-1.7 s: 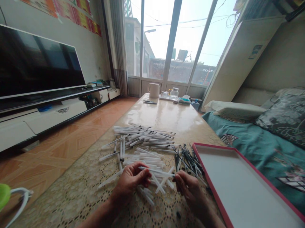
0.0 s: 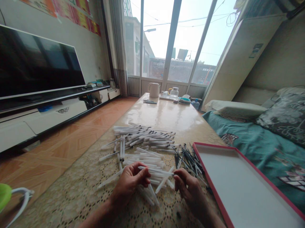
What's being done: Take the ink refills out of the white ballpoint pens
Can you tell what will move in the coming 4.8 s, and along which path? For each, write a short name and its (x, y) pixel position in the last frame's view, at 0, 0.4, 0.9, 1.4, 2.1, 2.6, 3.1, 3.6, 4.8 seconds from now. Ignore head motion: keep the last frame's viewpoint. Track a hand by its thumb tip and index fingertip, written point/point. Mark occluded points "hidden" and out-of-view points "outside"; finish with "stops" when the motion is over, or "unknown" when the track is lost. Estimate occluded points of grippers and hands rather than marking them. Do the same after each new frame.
white ballpoint pen: (156, 171) (156, 170) (156, 171) (155, 170) (143, 164) hidden hidden hidden hidden
white ballpoint pen: (111, 144) (111, 144) (111, 144) (111, 144) (111, 144) (111, 144) (111, 144) (110, 141) (160, 181)
thin ink refill: hidden hidden hidden hidden (188, 161) (195, 161) hidden hidden hidden
left hand: (149, 169)/(147, 170) (149, 169)/(147, 170) (149, 170)/(147, 171) (148, 168)/(146, 169) (142, 162)/(140, 162) (145, 169)/(141, 157) (150, 184)/(151, 178) (115, 143)/(117, 143) (155, 181)/(154, 183)
right hand: (176, 177)/(174, 182) (175, 177)/(172, 178) (176, 176)/(174, 185) (175, 176)/(174, 179) (201, 163)/(202, 166) (199, 164)/(202, 160) (198, 167)/(200, 160) (194, 167)/(195, 160) (169, 186)/(170, 188)

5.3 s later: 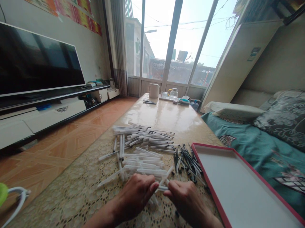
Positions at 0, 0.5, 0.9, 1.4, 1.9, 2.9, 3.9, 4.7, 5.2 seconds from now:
white ballpoint pen: (161, 187) (163, 185) (162, 189) (169, 174) (163, 179) (157, 170) stops
left hand: (158, 184)/(151, 196) (159, 177)/(147, 190) (161, 189)/(152, 199) (141, 158)/(140, 153) (162, 182)/(160, 174) (149, 169)/(148, 169) stops
right hand: (165, 194)/(172, 197) (166, 190)/(174, 196) (163, 195)/(169, 201) (172, 179)/(173, 184) (166, 184)/(166, 190) (176, 176)/(176, 187) (175, 175)/(174, 183) (174, 176)/(172, 181) (174, 174)/(171, 179)

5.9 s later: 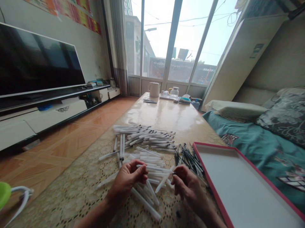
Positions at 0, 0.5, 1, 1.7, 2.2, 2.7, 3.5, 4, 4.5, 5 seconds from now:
white ballpoint pen: (154, 169) (143, 161) hidden hidden hidden hidden hidden hidden hidden hidden
white ballpoint pen: (123, 146) (123, 146) (123, 146) (123, 146) (123, 146) (127, 158) (137, 169) (137, 168) (136, 168) (144, 175)
thin ink refill: hidden (178, 164) (193, 159) hidden hidden hidden hidden hidden hidden hidden
small black pen tip: hidden hidden hidden (228, 199) (228, 199) (228, 199) (228, 199) (228, 199) (208, 182) (182, 160)
left hand: (147, 166)/(145, 167) (140, 159)/(137, 161) (140, 163)/(137, 156) (123, 148)/(123, 149) (126, 142)/(120, 146) (132, 156)/(129, 157) (140, 169)/(138, 169) (140, 168)/(138, 167) (141, 169)/(138, 167) (142, 170)/(143, 171)
right hand: (173, 175)/(174, 176) (190, 165)/(192, 170) (198, 163)/(202, 159) (191, 166)/(192, 162) (191, 167)/(191, 165) (220, 187)/(223, 189) (225, 215)/(223, 214) (227, 198)/(228, 199) unknown

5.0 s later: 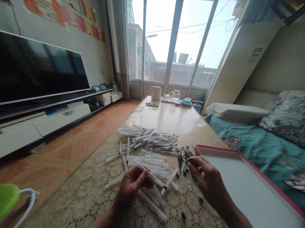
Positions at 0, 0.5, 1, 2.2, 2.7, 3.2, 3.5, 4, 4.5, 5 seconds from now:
white ballpoint pen: (151, 175) (158, 176) (161, 190) (162, 183) (156, 174) stops
left hand: (148, 171)/(148, 172) (151, 173)/(150, 172) (156, 190)/(156, 194) (161, 186)/(161, 178) (150, 171)/(149, 171) stops
right hand: (190, 166)/(188, 165) (168, 184)/(171, 193) (168, 194)/(169, 204) (166, 189)/(167, 197) (177, 177)/(176, 191) (174, 181)/(172, 186) (175, 178)/(174, 190) (173, 179)/(172, 183) (175, 178)/(174, 189) (174, 178)/(172, 180)

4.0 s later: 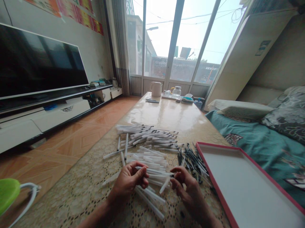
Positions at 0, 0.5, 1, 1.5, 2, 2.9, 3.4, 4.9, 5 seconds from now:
white ballpoint pen: (154, 171) (154, 172) (154, 171) (154, 172) (154, 171) (146, 168) hidden hidden hidden
white ballpoint pen: (126, 145) (126, 145) (126, 145) (126, 145) (126, 145) (126, 145) (126, 146) (162, 182) (163, 183)
left hand: (148, 168)/(146, 170) (148, 168)/(146, 170) (148, 168)/(147, 170) (149, 168)/(147, 170) (147, 167)/(145, 169) (142, 169)/(145, 162) (133, 155)/(134, 155) (157, 181)/(158, 182) (159, 184)/(160, 186)
right hand: (172, 177)/(171, 182) (174, 176)/(173, 187) (173, 177)/(171, 178) (173, 176)/(171, 184) (173, 175)/(175, 181) (200, 162)/(201, 160) (196, 163)/(196, 160) (170, 187)/(173, 194) (169, 189)/(172, 197)

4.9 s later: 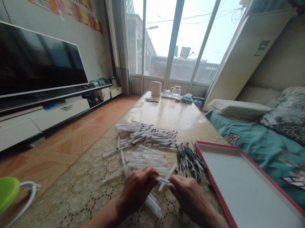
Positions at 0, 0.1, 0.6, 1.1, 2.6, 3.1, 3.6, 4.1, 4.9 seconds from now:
white ballpoint pen: (162, 180) (163, 181) (175, 169) (162, 179) (156, 169) (156, 168) (156, 168) (156, 168) (145, 161)
left hand: (157, 178)/(158, 179) (158, 182)/(159, 184) (140, 156)/(140, 152) (161, 183)/(162, 173) (150, 165)/(147, 167) (150, 165)/(147, 168) (150, 165)/(148, 167) (151, 165)/(147, 167) (144, 159)/(141, 161)
right hand: (169, 185)/(172, 192) (168, 186)/(171, 194) (178, 175)/(180, 184) (166, 184)/(168, 191) (174, 176)/(173, 178) (175, 174)/(175, 185) (173, 175)/(172, 178) (175, 174)/(173, 183) (197, 162)/(199, 167)

